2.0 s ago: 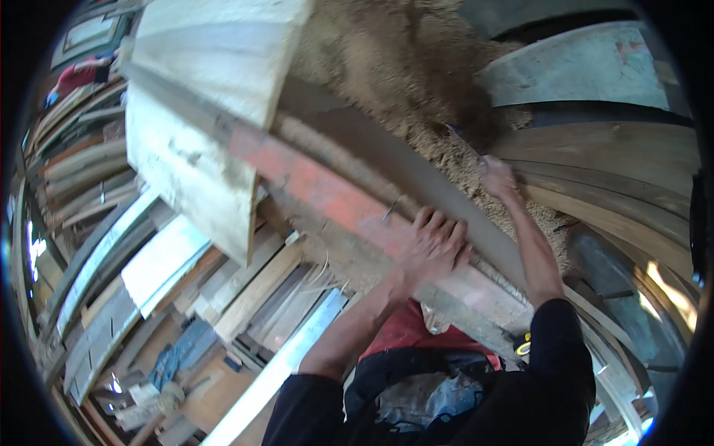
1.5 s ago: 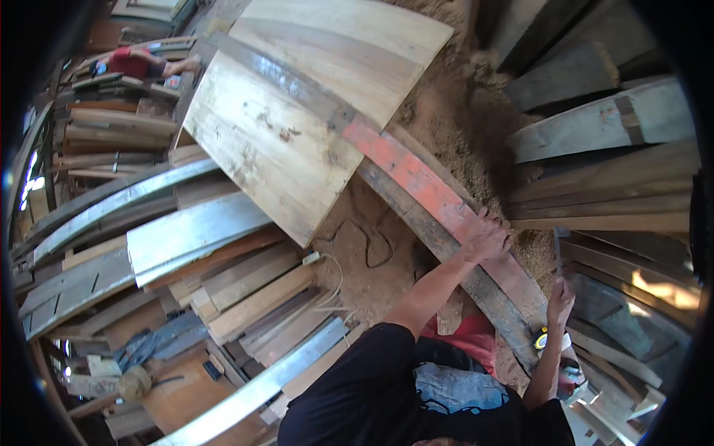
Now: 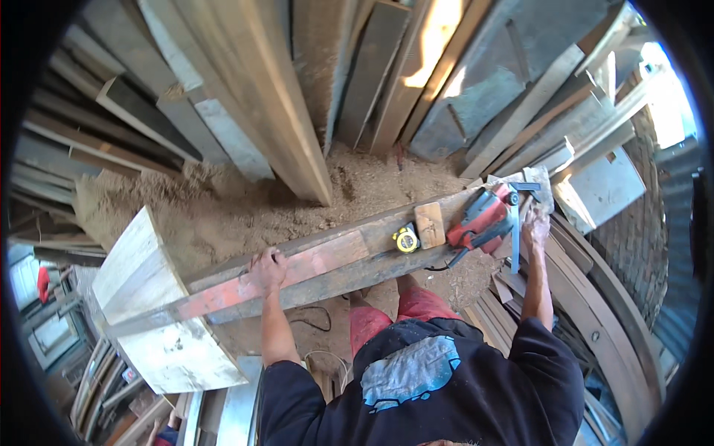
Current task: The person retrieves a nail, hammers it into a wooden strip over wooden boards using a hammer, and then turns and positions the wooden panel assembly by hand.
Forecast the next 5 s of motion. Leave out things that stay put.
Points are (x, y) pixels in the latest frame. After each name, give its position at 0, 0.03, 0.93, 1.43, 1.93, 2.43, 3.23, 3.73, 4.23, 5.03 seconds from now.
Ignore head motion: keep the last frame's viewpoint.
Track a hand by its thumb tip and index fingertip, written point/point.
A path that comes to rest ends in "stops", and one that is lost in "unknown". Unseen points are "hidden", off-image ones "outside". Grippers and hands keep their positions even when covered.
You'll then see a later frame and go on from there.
red-handled pliers: (400, 157) (400, 157) (400, 157) (396, 163) (391, 170) (383, 206) (379, 255) (383, 244) stops
left hand: (277, 253)/(274, 251) (277, 254)/(274, 252) (276, 261)/(273, 254) (276, 257)/(273, 255) (277, 259)/(274, 253) (276, 255)/(271, 249) (369, 312)/(363, 294) outside (271, 392)/(274, 385) (255, 364)/(244, 371)
right hand: (525, 214)/(527, 215) (525, 205)/(527, 203) (412, 167)/(416, 167) (396, 161)/(402, 156) (387, 160)/(393, 160) (382, 174)/(378, 184) (376, 257)/(372, 234) (348, 265)/(337, 240) (368, 276)/(372, 254) (332, 254)/(336, 226)

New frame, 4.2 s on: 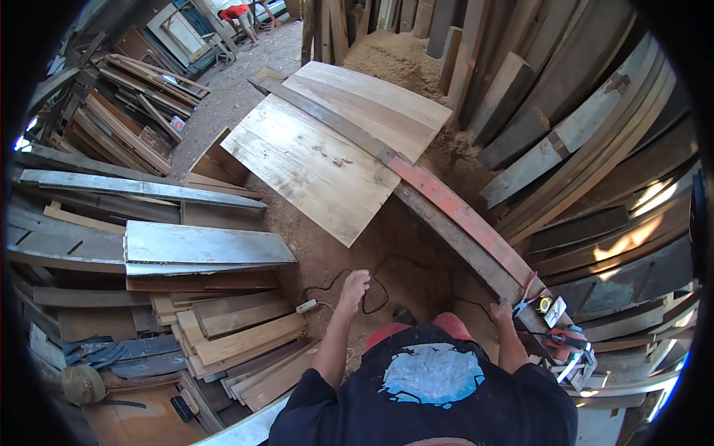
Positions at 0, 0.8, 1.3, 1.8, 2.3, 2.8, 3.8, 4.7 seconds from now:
yellow tape measure: (543, 303) (543, 303) (543, 303) (543, 303) (543, 304) (538, 317) (528, 345) (574, 376)
left hand: (366, 271)/(369, 273) (365, 248)/(345, 239) (440, 222)/(448, 196) (449, 234)/(463, 206) (445, 232)/(462, 206) (444, 232)/(463, 208) (444, 231)/(462, 208) (445, 230)/(453, 211)
right hand: (493, 304)/(504, 299) (508, 268)/(524, 260) (514, 307)/(524, 311) (518, 310)/(527, 314) (529, 304)/(539, 304) (557, 309)/(563, 315) (515, 349)/(525, 346) (564, 378)/(572, 383)

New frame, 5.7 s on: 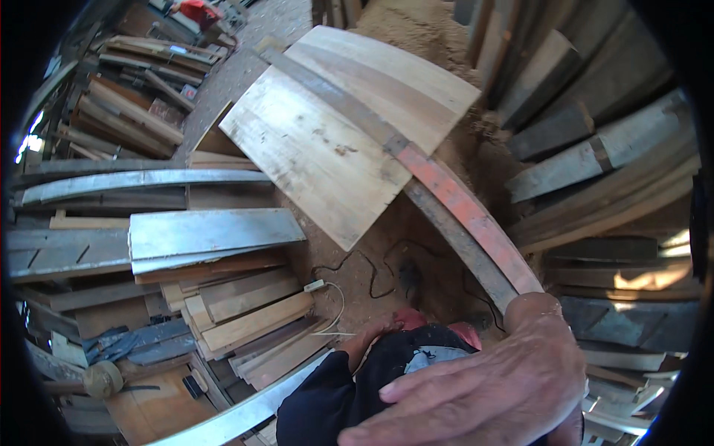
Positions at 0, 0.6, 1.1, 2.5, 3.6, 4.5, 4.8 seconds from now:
long wooden strip with red end: (409, 156) (409, 156) (409, 156) (410, 158) (396, 170) (407, 160) (407, 160)
left hand: (406, 322)/(400, 314) (325, 226)/(335, 227) (316, 222)/(320, 231) (317, 222)/(322, 232) (318, 225)/(324, 231) (370, 206)/(380, 214) (373, 204)/(382, 219)
right hand: outside (483, 198)/(470, 196) (512, 317)/(522, 318) (486, 277)/(518, 255) (480, 292)/(498, 281) (496, 277)/(520, 254) (476, 242)/(488, 230)

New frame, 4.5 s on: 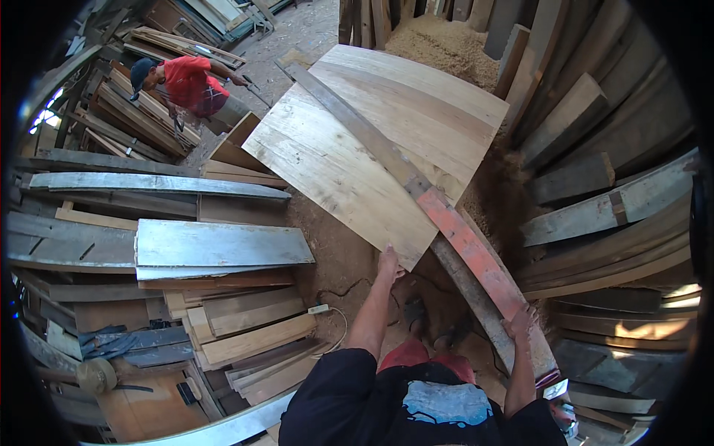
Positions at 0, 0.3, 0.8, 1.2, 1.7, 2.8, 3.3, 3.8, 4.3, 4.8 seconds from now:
wide pale wooden panel: (374, 139) (371, 137) (351, 132) (357, 129) (363, 133) (343, 113) (348, 114) (359, 113) (367, 120) (369, 127)
long wooden strip with red end: (431, 202) (431, 202) (435, 202) (438, 201) (435, 201) (400, 177) (394, 170) (402, 175) (406, 176) (405, 182)
left hand: (388, 243)/(397, 251) (391, 241)/(399, 257) (403, 257)/(402, 267) (230, 227)/(302, 212) (129, 258)/(139, 267) (266, 143)/(257, 139) (261, 136)/(263, 144) (262, 138)/(262, 145) (264, 149)/(265, 157) (270, 147)/(273, 155)
right hand: (505, 323)/(530, 302) (490, 290)/(503, 278) (425, 268)/(426, 275) (425, 266)/(426, 274) (420, 264)/(423, 278) (401, 253)/(390, 261) (408, 247)/(397, 250) (403, 226)/(395, 222) (415, 224)/(411, 223) (390, 214)/(392, 213)

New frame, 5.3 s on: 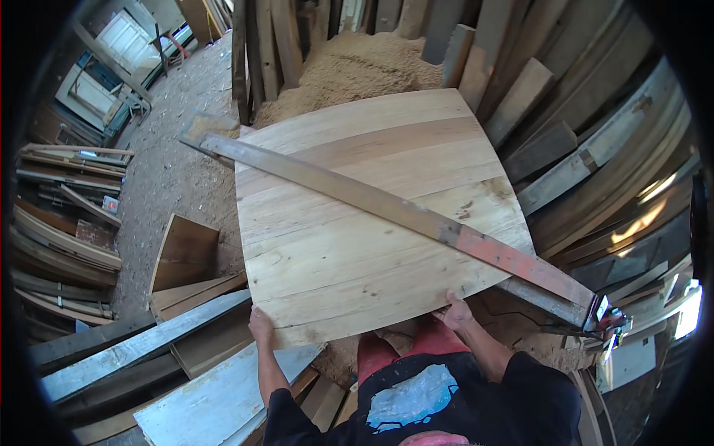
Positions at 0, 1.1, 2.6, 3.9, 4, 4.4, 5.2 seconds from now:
wide pale wooden panel: (374, 206) (359, 186) (355, 205) (372, 215) (371, 219) (370, 220) (365, 232)
long wooden strip with red end: (467, 240) (412, 185) (451, 238) (464, 244) stops
left hand: (256, 306)/(260, 307) (361, 347)/(357, 346) (262, 318)/(266, 317) (254, 289)/(258, 294) (253, 290)/(259, 295) (253, 291)/(258, 294) (232, 283)/(235, 286)
right hand: (451, 289)/(442, 289) (406, 198)/(418, 177) (399, 217)/(410, 195) (458, 286)/(447, 280) (460, 286)/(449, 280) (455, 288)/(446, 282) (432, 315)/(422, 311)

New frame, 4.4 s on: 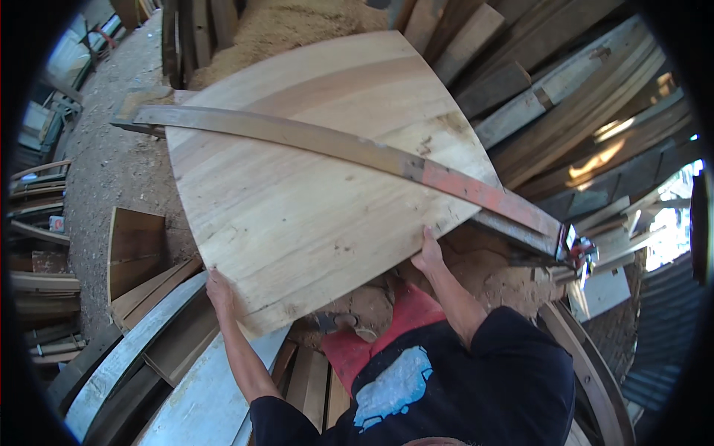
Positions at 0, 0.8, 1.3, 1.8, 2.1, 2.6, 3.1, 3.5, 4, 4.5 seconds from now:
wide pale wooden panel: (324, 167) (320, 180) (325, 177) (324, 173) (326, 173) (322, 176) (332, 173) (340, 185) (341, 208) (336, 206)
long wooden strip with red end: (432, 174) (433, 174) (432, 173) (431, 175) (429, 177) (430, 190) (416, 192) (419, 185) (419, 181) (424, 180)
left hand: (211, 267)/(217, 270) (188, 264)/(192, 268) (211, 286)/(215, 286) (259, 336)/(263, 324) (260, 332)/(265, 317) (243, 329)/(253, 316) (247, 329)/(255, 304) (227, 330)/(232, 310) (230, 343)/(238, 324) (223, 333)/(234, 316)
right hand: (427, 224)/(415, 220) (409, 255)/(396, 253) (426, 247)/(413, 246) (449, 238)/(453, 247) (473, 184)/(479, 177) (467, 205)/(479, 196) (488, 227)/(480, 224) (477, 261)/(470, 255) (484, 298)/(477, 291) (483, 261)/(476, 270)

